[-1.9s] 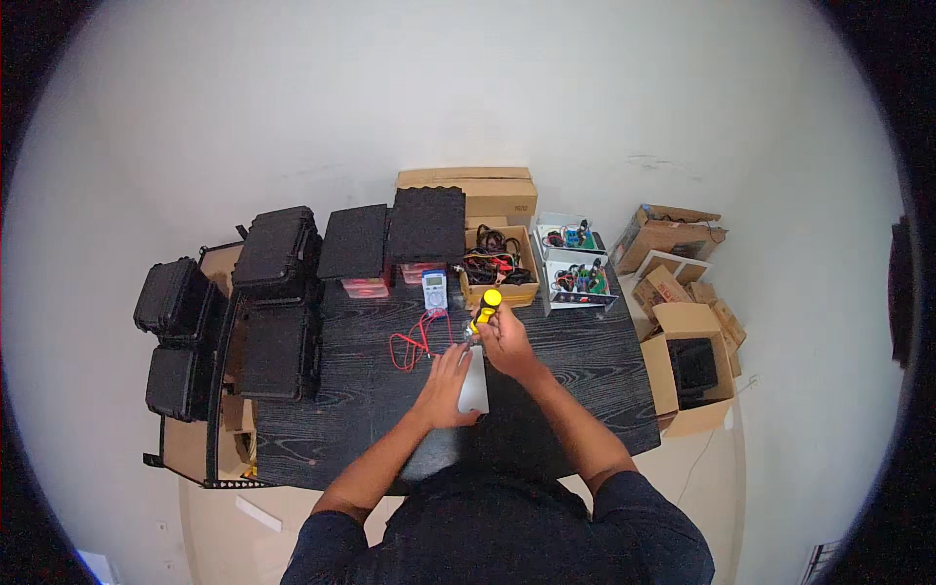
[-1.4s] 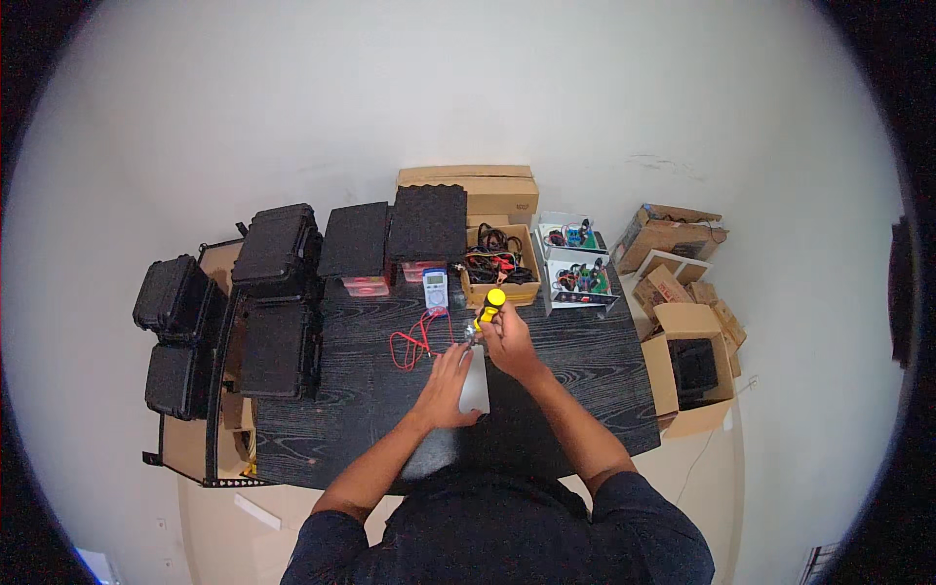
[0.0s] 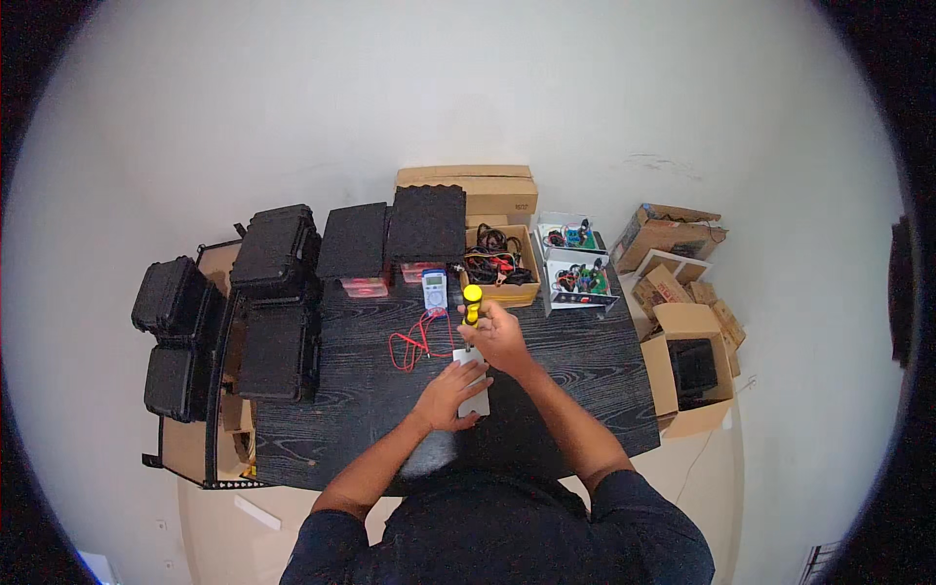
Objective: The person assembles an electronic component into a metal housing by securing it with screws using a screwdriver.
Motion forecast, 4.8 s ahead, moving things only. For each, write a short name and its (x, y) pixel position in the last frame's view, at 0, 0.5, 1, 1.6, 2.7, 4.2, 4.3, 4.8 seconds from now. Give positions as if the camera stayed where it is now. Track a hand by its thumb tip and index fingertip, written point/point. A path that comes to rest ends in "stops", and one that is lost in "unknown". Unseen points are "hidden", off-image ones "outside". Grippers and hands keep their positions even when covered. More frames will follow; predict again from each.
yellow and black screwdriver: (471, 312) (479, 317) (471, 309) (474, 312) (484, 315) (532, 357) (544, 367) (553, 365)
right hand: (462, 328)/(466, 311) (468, 327)/(469, 309) (464, 333)/(466, 311) (465, 329)/(467, 306) (467, 328)/(466, 311) (527, 357)/(540, 361) (537, 369)/(548, 372) (505, 362)/(508, 352)

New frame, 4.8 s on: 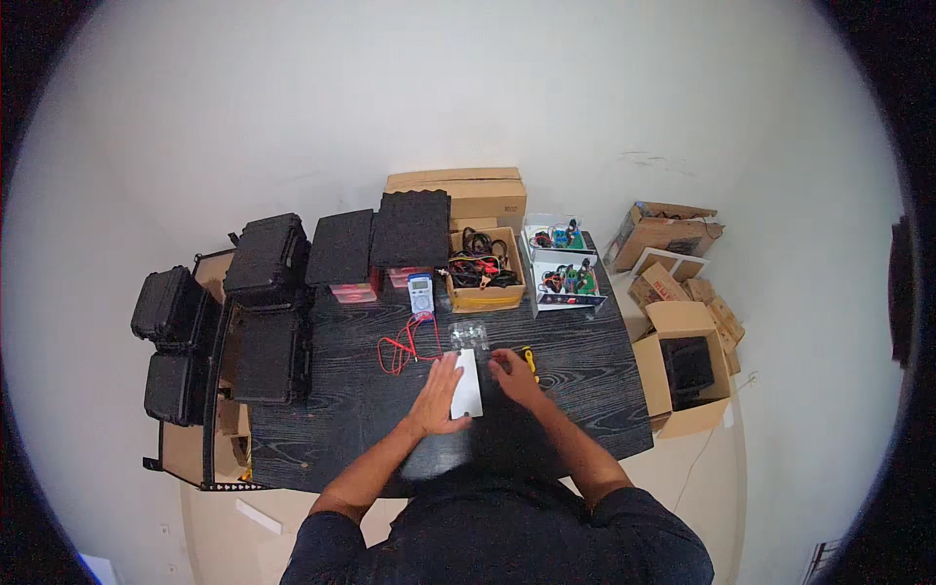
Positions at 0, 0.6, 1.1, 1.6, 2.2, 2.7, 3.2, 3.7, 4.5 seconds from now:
grey metal housing: (465, 385) (491, 382) (461, 394) (450, 399) (446, 401) (453, 392) (462, 390) (453, 388) (446, 393)
left hand: (470, 417)/(464, 366) (486, 420)/(482, 358) (458, 427)/(469, 369) (450, 432)/(452, 374) (424, 436)/(412, 379) (451, 425)/(463, 355) (460, 420)/(474, 353) (464, 425)/(478, 374) (458, 430)/(471, 379)
right hand: (490, 364)/(494, 355) (505, 365)/(518, 349) (490, 382)/(494, 365) (454, 428)/(459, 375) (448, 433)/(425, 375) (458, 429)/(456, 358) (464, 426)/(462, 358) (479, 338)/(482, 323) (479, 334)/(481, 333)

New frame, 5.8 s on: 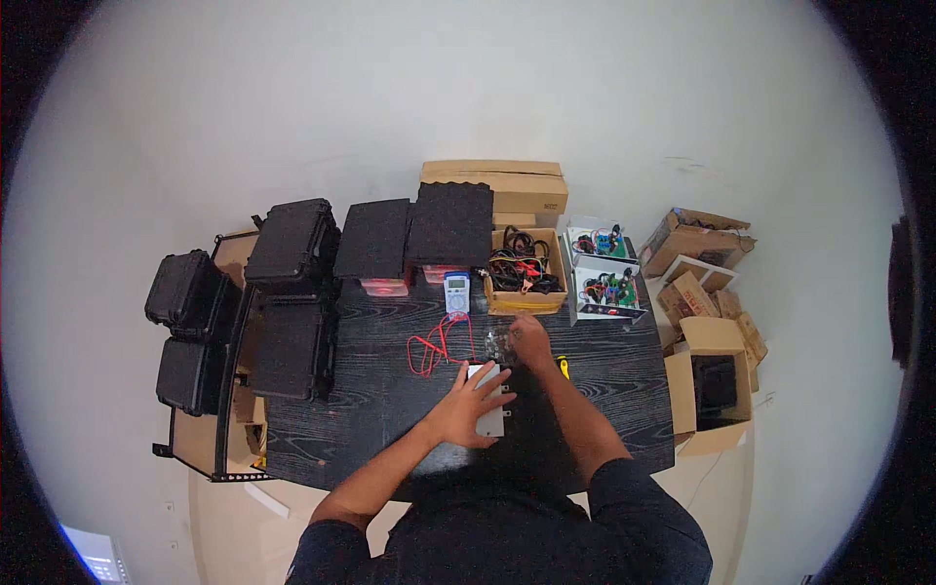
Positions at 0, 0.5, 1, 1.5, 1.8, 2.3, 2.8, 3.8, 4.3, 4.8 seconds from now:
right hand: (513, 334)/(514, 328) (497, 426)/(497, 417) (492, 435)/(495, 430) (493, 437)/(496, 431) (494, 437)/(492, 429) (497, 435)/(491, 428) (494, 432)/(497, 422) stops

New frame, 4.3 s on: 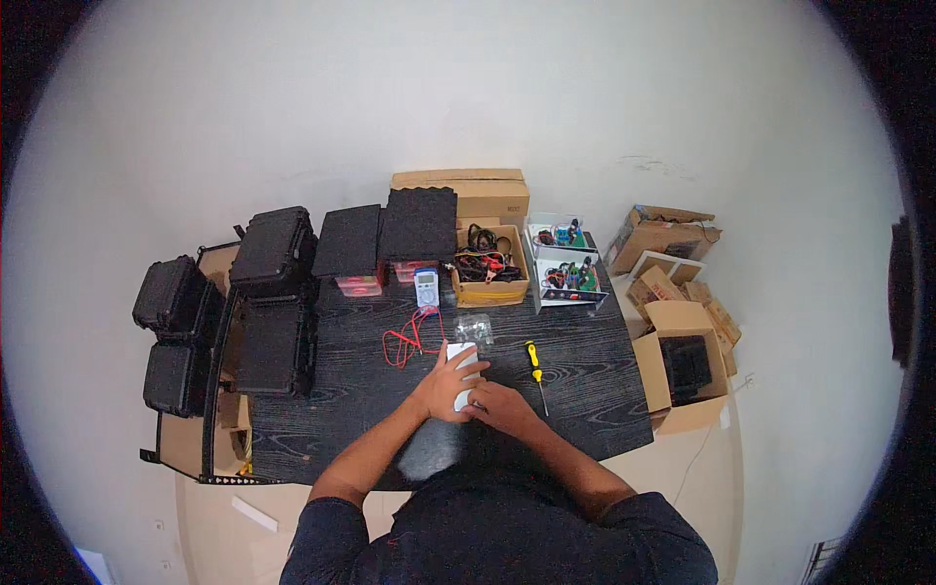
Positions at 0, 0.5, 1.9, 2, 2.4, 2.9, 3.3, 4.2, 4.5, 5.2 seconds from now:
yellow and black screwdriver: (535, 366) (535, 366) (526, 367) (526, 368) (522, 379) (522, 391) (514, 388) (512, 393) (508, 391) (499, 386)
right hand: (467, 412)/(474, 402) (472, 411)/(471, 400) (516, 379)/(523, 354) (516, 381)/(523, 357) (510, 391)/(515, 370) (503, 400)/(515, 377) (497, 407)/(505, 387) (495, 401)/(500, 380) (492, 404)/(497, 385) (485, 402)/(493, 386)

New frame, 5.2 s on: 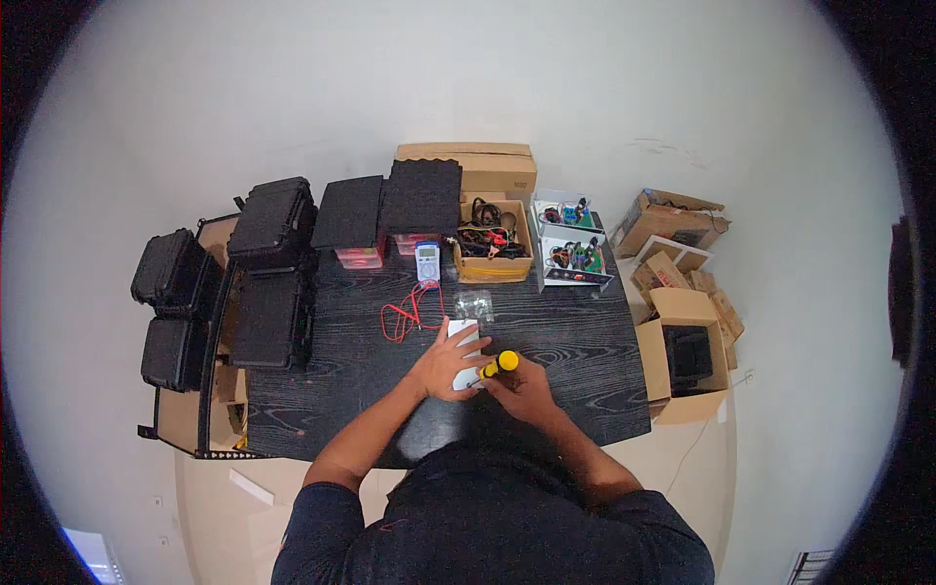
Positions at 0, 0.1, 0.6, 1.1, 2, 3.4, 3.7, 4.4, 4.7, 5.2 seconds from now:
yellow and black screwdriver: (496, 367) (497, 367) (526, 327) (523, 331) (518, 338) (518, 338) (518, 338) (518, 338) (518, 338) (519, 315)
left hand: (473, 391)/(494, 358) (474, 391)/(492, 360) (463, 394)/(479, 363) (456, 399)/(473, 367) (456, 401)/(474, 365) (435, 296)/(473, 317) (436, 294)/(473, 317) (437, 296)/(472, 320) (433, 295)/(467, 315) (442, 300)/(466, 319)
right hand: (482, 382)/(491, 366) (482, 381)/(490, 364) (519, 332)/(530, 333) (476, 315)/(482, 311) (467, 322)/(471, 319) (452, 325)/(450, 321) (453, 327)/(450, 322) (446, 326)/(447, 317) (445, 330)/(444, 317) (505, 322)/(514, 312)

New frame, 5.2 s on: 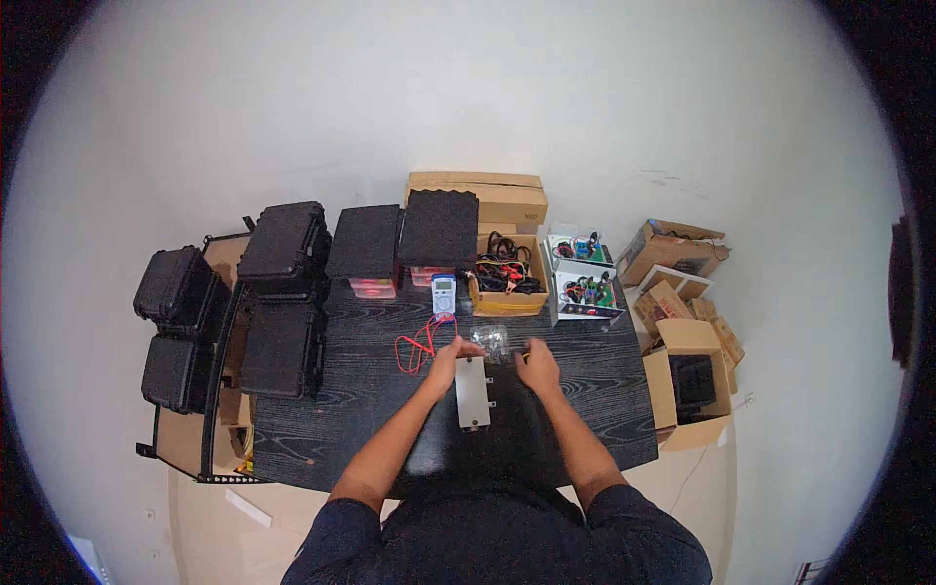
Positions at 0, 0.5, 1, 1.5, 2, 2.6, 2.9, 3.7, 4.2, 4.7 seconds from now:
yellow and black screwdriver: (534, 349) (535, 326) (493, 314) (488, 327) (481, 320) (473, 317) (471, 316) (475, 325) stops
left hand: (457, 335)/(479, 352) (466, 364)/(472, 356) (466, 363)/(470, 355) (466, 364)/(468, 355) (471, 420)/(483, 383) (473, 425)/(493, 391) stops
right hand: (517, 354)/(526, 345) (529, 341)/(534, 337) (488, 330)/(487, 316) (475, 338)/(479, 324) (468, 332)/(471, 315) (460, 340)/(469, 322) stops

